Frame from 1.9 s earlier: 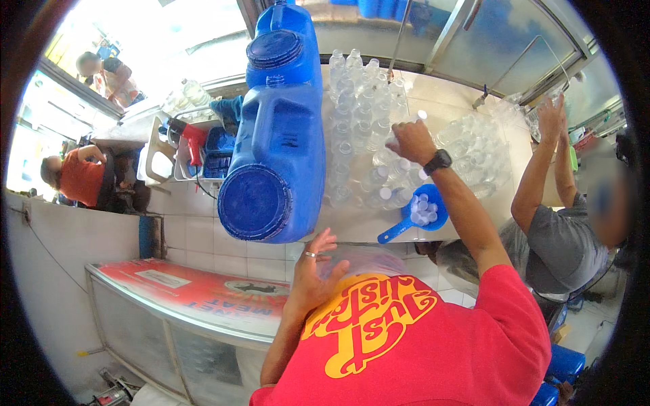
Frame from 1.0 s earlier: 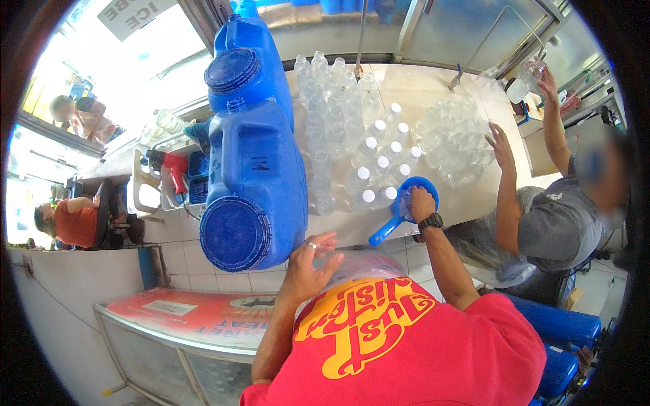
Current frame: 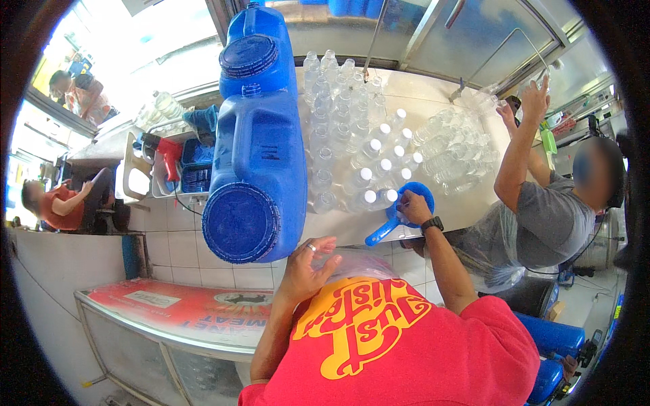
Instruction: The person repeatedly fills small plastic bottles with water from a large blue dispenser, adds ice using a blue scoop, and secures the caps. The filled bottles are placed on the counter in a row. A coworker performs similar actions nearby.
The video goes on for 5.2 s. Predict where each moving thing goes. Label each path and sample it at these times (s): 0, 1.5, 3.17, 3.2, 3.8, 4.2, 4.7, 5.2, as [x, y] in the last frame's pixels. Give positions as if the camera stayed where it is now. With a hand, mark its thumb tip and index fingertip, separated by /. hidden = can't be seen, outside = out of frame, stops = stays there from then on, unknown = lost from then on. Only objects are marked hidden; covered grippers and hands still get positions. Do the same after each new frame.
small clear water bottle: hidden [378, 119] [400, 269] [400, 268] [393, 113] [359, 130] stops
left hand: [339, 259]/[332, 239] [344, 250]/[339, 233] [375, 301]/[373, 260] [378, 299]/[378, 262] [358, 259]/[336, 220] [332, 263]/[318, 259] [339, 249]/[341, 234] [334, 238]/[340, 214]
right hand: [400, 207]/[403, 200] [387, 118]/[388, 106] [464, 204]/[459, 229] [466, 200]/[458, 226] [392, 86]/[403, 86] [357, 122]/[363, 112] [407, 147]/[409, 133] [406, 207]/[407, 202]

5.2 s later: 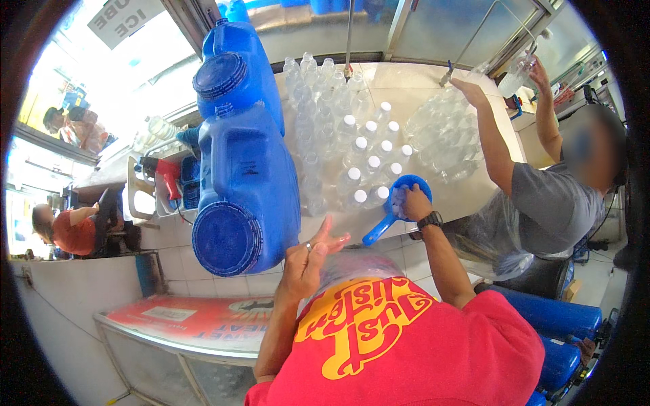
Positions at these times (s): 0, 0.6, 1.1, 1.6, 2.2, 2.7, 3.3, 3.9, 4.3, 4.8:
small clear water bottle: hidden hidden hidden [328, 140] [330, 144] [378, 198] [356, 283] [389, 281] [390, 223] [342, 129]
left hand: [320, 244]/[327, 219] [298, 249]/[306, 219] [287, 247]/[304, 220] [274, 271]/[303, 272] [290, 271]/[312, 274] [313, 237]/[328, 201] [302, 298]/[336, 254] [367, 326]/[357, 267] [366, 268]/[363, 246] [326, 275]/[304, 250]
right hand: [406, 201]/[406, 195] [416, 190]/[412, 182] [369, 140]/[370, 134] [335, 130]/[328, 122] [334, 139]/[338, 127] [429, 189]/[424, 159] [440, 283]/[417, 257] [465, 230]/[468, 224] [425, 166]/[438, 174] [339, 109]/[357, 98]

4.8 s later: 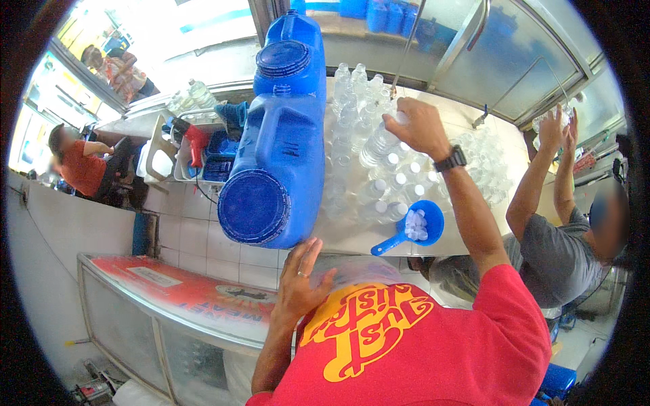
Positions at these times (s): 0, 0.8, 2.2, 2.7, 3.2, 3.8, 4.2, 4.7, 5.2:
small clear water bottle: hidden [341, 170] [341, 170] [341, 170] [341, 165] [366, 159] [382, 249] [360, 265] [384, 256]
left hand: [333, 272]/[321, 241] [338, 262]/[334, 236] [342, 271]/[342, 254] [338, 273]/[337, 257] [329, 275]/[327, 258] [338, 256]/[334, 232] [331, 255]/[351, 234] [313, 254]/[339, 249] [342, 269]/[347, 242]
right hand: [384, 121]/[401, 116] [405, 173]/[413, 170] [428, 214]/[429, 208] [403, 159]/[402, 157] [349, 162]/[349, 155] [399, 168]/[394, 151] [437, 258]/[430, 218] [425, 281]/[411, 248] [461, 224]/[466, 229]

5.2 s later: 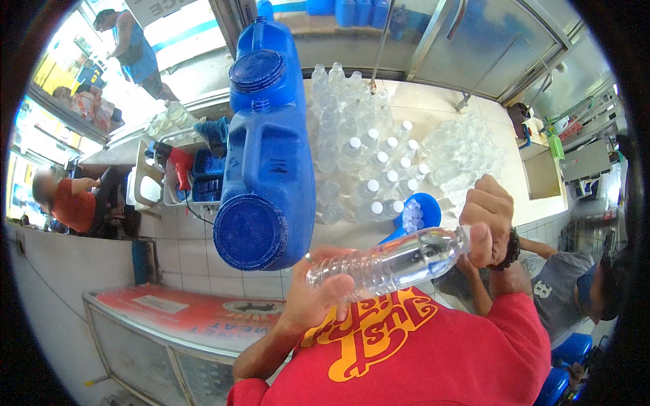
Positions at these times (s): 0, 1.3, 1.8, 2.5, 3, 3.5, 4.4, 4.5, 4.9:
small clear water bottle: [388, 266] [348, 175] [354, 175] stops
small clear water bottle: [328, 192] [328, 192] [328, 192] [328, 192] [328, 192] [328, 192] [333, 190] [343, 187] [405, 261]
left hand: [348, 284]/[349, 253] [349, 279]/[336, 268] [357, 275]/[351, 262] [368, 273]/[363, 260] [374, 269]/[368, 257] [366, 274]/[361, 261] [334, 281]/[329, 268] [336, 270]/[333, 250] [346, 264]/[368, 236]
right hand: [462, 225]/[466, 226] [346, 174]/[355, 157] [420, 210]/[426, 209] [423, 220]/[424, 221] [425, 220]/[425, 218] [420, 190]/[422, 184] [341, 189]/[340, 179] [352, 191]/[350, 179] [453, 272]/[454, 242]

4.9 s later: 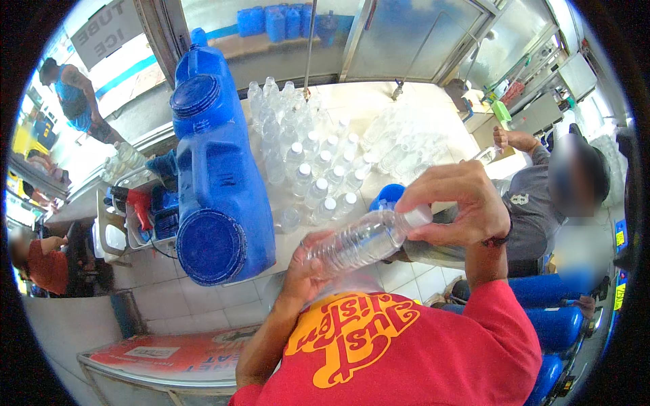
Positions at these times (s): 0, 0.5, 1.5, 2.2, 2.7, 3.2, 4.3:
small clear water bottle: [364, 242] [355, 259] [344, 216] [284, 189] stops
left hand: [309, 260]/[326, 230] [308, 264]/[321, 249] [335, 251]/[304, 219] [284, 287]/[266, 270] [306, 280]/[298, 265] [312, 267]/[301, 250] [301, 282]/[290, 271]
right hand: [411, 235]/[401, 206] [413, 253]/[396, 223] [372, 159]/[389, 168] [284, 192]/[284, 173] [385, 178]/[390, 182] [386, 202]/[387, 203] [299, 221]/[297, 215]

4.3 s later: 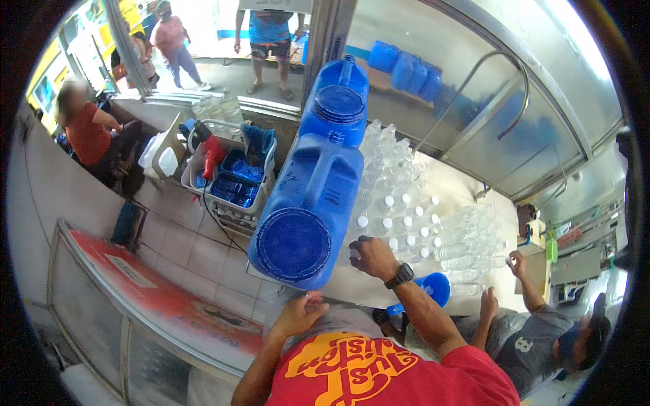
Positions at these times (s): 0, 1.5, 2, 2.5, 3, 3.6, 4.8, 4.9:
small clear water bottle: [351, 255] [388, 311] [396, 312] [376, 250] [366, 242] [366, 242] hidden hidden
left hand: [326, 308]/[320, 293] [343, 302]/[371, 298] [368, 339]/[391, 311] [343, 319]/[346, 289] [344, 313]/[349, 285] [370, 312]/[388, 285] [348, 316]/[349, 288] [345, 317]/[343, 291]
right hand: [354, 258]/[356, 251] [437, 316]/[449, 298] [443, 284]/[442, 303] [371, 247]/[383, 233] [383, 242]/[394, 233] [416, 285]/[415, 287] [370, 195]/[370, 183] [369, 193]/[371, 184]

